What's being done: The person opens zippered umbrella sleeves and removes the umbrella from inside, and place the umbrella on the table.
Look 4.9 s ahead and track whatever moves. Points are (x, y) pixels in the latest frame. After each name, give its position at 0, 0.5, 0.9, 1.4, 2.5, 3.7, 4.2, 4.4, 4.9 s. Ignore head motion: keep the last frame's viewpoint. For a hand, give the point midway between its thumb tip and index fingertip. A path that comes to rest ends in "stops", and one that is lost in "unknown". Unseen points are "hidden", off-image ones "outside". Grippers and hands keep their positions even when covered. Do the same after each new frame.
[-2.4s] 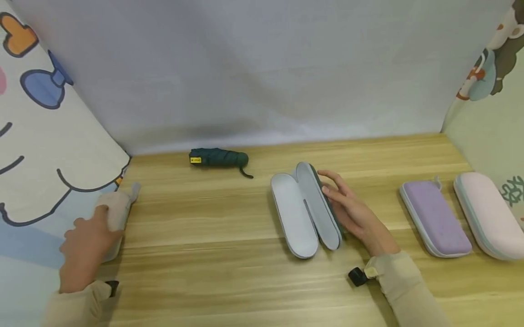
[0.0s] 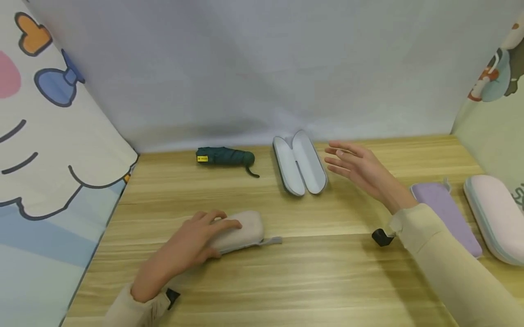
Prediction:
beige zippered umbrella case: (227, 234) (244, 235) (254, 233) (256, 233) (256, 233) (258, 233) (261, 239) (263, 242) (265, 245)
left hand: (230, 235) (247, 236) (255, 234) (258, 234) (257, 234) (257, 234) (259, 240) (261, 244) (262, 248)
right hand: (325, 149) (319, 186) (298, 216) (292, 231) (285, 244) (293, 239) (298, 233) stops

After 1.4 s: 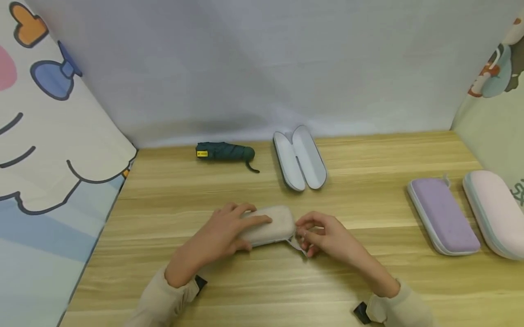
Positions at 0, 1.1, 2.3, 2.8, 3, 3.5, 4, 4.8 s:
beige zippered umbrella case: (257, 228) (257, 228) (259, 228) (261, 234) (264, 237) (266, 241) (267, 245) (275, 254)
left hand: (259, 230) (258, 229) (258, 229) (260, 236) (262, 239) (263, 243) (262, 246) (265, 251)
right hand: (293, 227) (286, 240) (294, 234) (299, 228) (300, 227) (300, 227) (299, 226) (292, 233)

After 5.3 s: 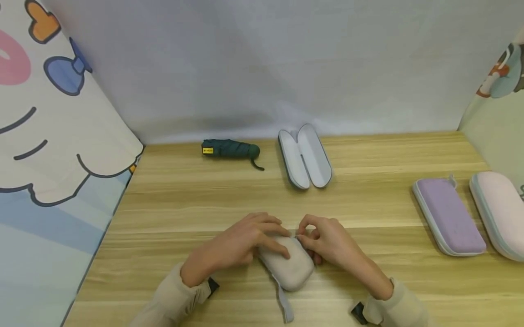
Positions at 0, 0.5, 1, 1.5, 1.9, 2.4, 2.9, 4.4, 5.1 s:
beige zippered umbrella case: (280, 253) (276, 249) (270, 243) (270, 240) (270, 239) (272, 239) (271, 241) (268, 239) (272, 243)
left hand: (267, 243) (261, 225) (256, 211) (270, 232) (274, 243) (273, 244) (271, 246) (260, 239) (262, 241)
right hand: (294, 234) (290, 240) (284, 249) (284, 251) (288, 249) (290, 242) (293, 239) (302, 231) (304, 224)

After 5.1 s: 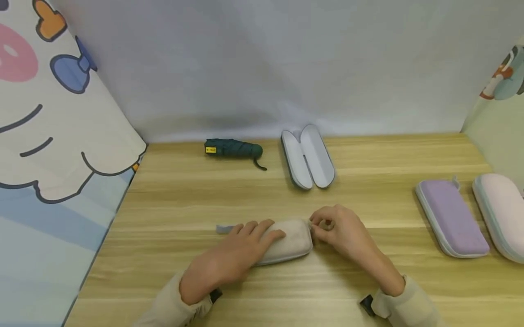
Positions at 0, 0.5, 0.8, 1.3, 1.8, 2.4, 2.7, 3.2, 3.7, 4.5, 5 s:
beige zippered umbrella case: (274, 243) (275, 246) (277, 248) (280, 250) (294, 262) (306, 267) (312, 271) (312, 273) (306, 266) (297, 257) (296, 252)
left hand: (264, 241) (266, 246) (268, 247) (270, 244) (280, 253) (292, 261) (297, 266) (294, 264) (282, 257) (275, 235) (273, 220)
right hand: (306, 224) (305, 223) (305, 225) (302, 227) (296, 232) (289, 236) (288, 236) (289, 236) (297, 224) (304, 225) (309, 219)

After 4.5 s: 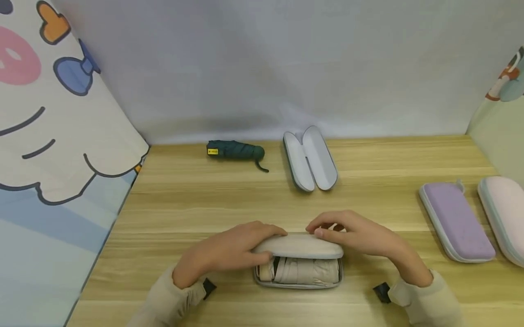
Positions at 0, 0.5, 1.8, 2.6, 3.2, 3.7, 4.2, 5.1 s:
beige zippered umbrella case: (298, 260) (297, 255) (297, 248) (298, 248) (298, 248) (298, 249) (303, 252) (305, 253)
cream folded umbrella: (298, 271) (298, 271) (298, 271) (298, 266) (300, 263) (283, 233) (254, 193) (234, 178)
left hand: (276, 237) (274, 223) (290, 259) (291, 258) (291, 258) (275, 234) (246, 195) (232, 178)
right hand: (306, 227) (311, 221) (311, 207) (311, 207) (311, 208) (310, 209) (314, 209) (315, 209)

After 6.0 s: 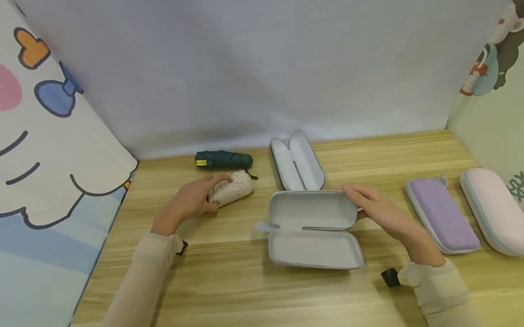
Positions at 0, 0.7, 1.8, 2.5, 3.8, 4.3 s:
beige zippered umbrella case: (314, 229) (357, 167) (365, 160) (369, 161) stops
purple zippered umbrella case: (442, 215) (442, 215) (442, 215) (442, 215) (444, 222) (420, 231)
left hand: (224, 189) (224, 190) (226, 189) (224, 187) (222, 201) (235, 216)
right hand: (333, 190) (380, 160) (383, 163) (417, 186) (423, 209) (408, 228)

